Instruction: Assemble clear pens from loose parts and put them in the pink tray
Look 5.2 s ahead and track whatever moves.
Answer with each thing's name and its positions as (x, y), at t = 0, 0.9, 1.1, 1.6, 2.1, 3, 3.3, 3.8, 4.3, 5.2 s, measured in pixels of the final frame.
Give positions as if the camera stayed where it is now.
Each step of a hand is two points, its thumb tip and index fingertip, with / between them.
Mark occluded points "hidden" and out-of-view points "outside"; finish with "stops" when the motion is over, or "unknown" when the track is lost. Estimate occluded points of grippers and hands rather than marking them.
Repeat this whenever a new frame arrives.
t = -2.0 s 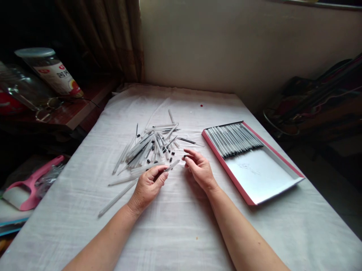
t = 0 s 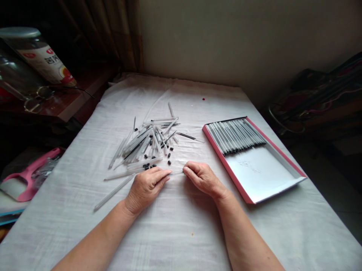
clear pen barrel: (173, 174) (175, 167) (175, 167) (174, 167) (174, 167) (189, 160) (188, 157) (188, 154) (182, 161) (183, 161)
small black pen end cap: hidden (191, 162) (191, 162) (191, 162) (191, 162) hidden hidden hidden hidden (203, 157)
left hand: (168, 178)/(173, 173) (166, 175)/(168, 172) (164, 173)/(166, 171) (164, 174)/(166, 171) (164, 173)/(166, 171) (173, 140)/(176, 139) (177, 140)/(177, 140) (163, 162)/(164, 159) (164, 168)/(166, 163) (166, 167)/(167, 162)
right hand: (184, 169)/(189, 178) (193, 160)/(191, 160) (192, 160)/(193, 169) (191, 161)/(188, 160) (192, 161)/(190, 163) (204, 153)/(205, 157) (205, 153)/(202, 153) (210, 149)/(203, 152) (199, 154)/(193, 157) (192, 158)/(192, 157)

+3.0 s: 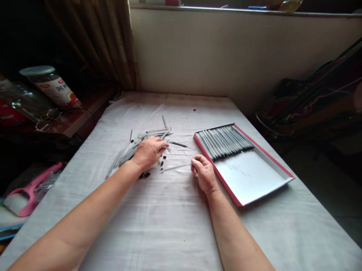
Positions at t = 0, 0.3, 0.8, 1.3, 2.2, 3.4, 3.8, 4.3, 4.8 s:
clear pen barrel: (179, 166) (178, 164) (178, 161) (172, 168) (173, 167) (225, 144) hidden hidden hidden
left hand: (165, 149)/(168, 148) (169, 149)/(169, 149) (155, 169)/(157, 167) (156, 175)/(159, 171) (158, 174)/(159, 170) (155, 174)/(158, 172) (144, 161)/(147, 159) (143, 164)/(146, 162) (139, 178)/(143, 173)
right hand: (192, 160)/(194, 163) (193, 159)/(191, 160) (195, 155)/(192, 159) (186, 160)/(183, 163) (180, 165)/(181, 164) (222, 146)/(220, 144) (187, 176)/(182, 175) (171, 166)/(166, 164) (153, 153)/(152, 149)

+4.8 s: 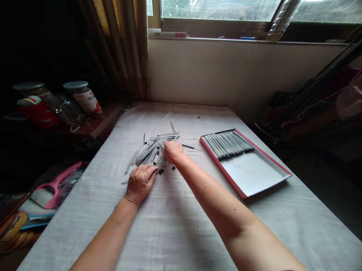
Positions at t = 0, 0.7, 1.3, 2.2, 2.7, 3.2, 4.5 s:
clear pen barrel: (166, 145) (203, 162) (207, 161) (203, 163) (205, 165) (206, 165) (197, 163)
black ink refill: hidden hidden (175, 147) (172, 167) (167, 162) (169, 163) hidden
left hand: (156, 172)/(158, 169) (166, 153)/(170, 153) (173, 153)/(175, 149) (168, 166)/(161, 167) (163, 164)/(158, 165) (164, 165)/(160, 166) (175, 169)/(176, 169)
right hand: (166, 152)/(164, 149) (201, 164)/(210, 149) (207, 161)/(213, 153) (200, 162)/(210, 158) (204, 161)/(208, 163) stops

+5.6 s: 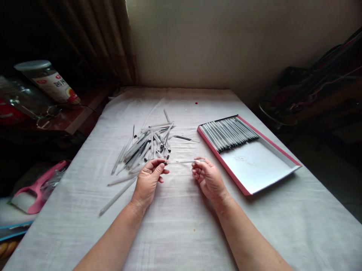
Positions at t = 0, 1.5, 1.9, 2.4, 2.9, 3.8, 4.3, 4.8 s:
clear pen barrel: (187, 162) (180, 163) (180, 163) (179, 163) (180, 162) (179, 164) (179, 165) (175, 168)
right hand: (195, 161)/(196, 160) (193, 165)/(193, 163) (193, 164)/(193, 164) (193, 165)/(194, 162) (193, 164)/(193, 160) (193, 164)/(191, 163) (192, 164)/(193, 171) (185, 175)/(184, 176)

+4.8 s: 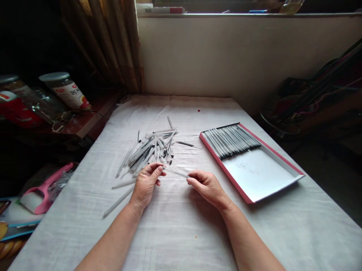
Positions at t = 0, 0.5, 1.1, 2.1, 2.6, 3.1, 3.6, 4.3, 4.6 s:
clear pen barrel: (178, 172) (179, 171) (204, 176) (184, 175) (183, 179) (181, 179) (209, 150) (227, 136) hidden
left hand: (164, 167)/(161, 166) (164, 167)/(163, 166) (161, 161)/(167, 160) (171, 167)/(168, 164) (177, 176)/(174, 173) (177, 176)/(173, 175) (170, 166)/(169, 161) (172, 168)/(172, 167) (171, 167)/(172, 168)
right hand: (187, 180)/(187, 181) (188, 177)/(190, 174) (205, 162)/(199, 166) (186, 179)/(178, 174) (185, 183)/(178, 180) (184, 182)/(177, 182) (213, 153)/(211, 152) (226, 136)/(225, 136) (212, 135)/(210, 134)

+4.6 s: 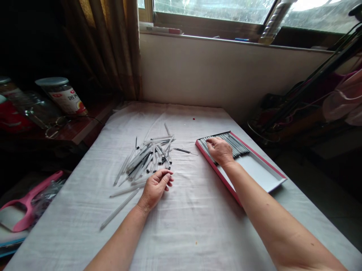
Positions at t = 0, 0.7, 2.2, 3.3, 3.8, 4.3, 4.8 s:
clear pen barrel: hidden (168, 142) (195, 169) (189, 180) (196, 172) stops
black ink refill: hidden hidden (169, 145) (176, 171) hidden hidden hidden
left hand: (172, 173)/(172, 174) (161, 167)/(166, 175) (162, 151)/(164, 156) (171, 168)/(167, 167) (166, 163)/(165, 157) (152, 176)/(151, 175) (159, 180)/(160, 177)
right hand: (208, 143)/(206, 141) (168, 147)/(165, 148) (197, 173)/(194, 169) (189, 181)/(183, 177) (196, 176)/(194, 171) stops

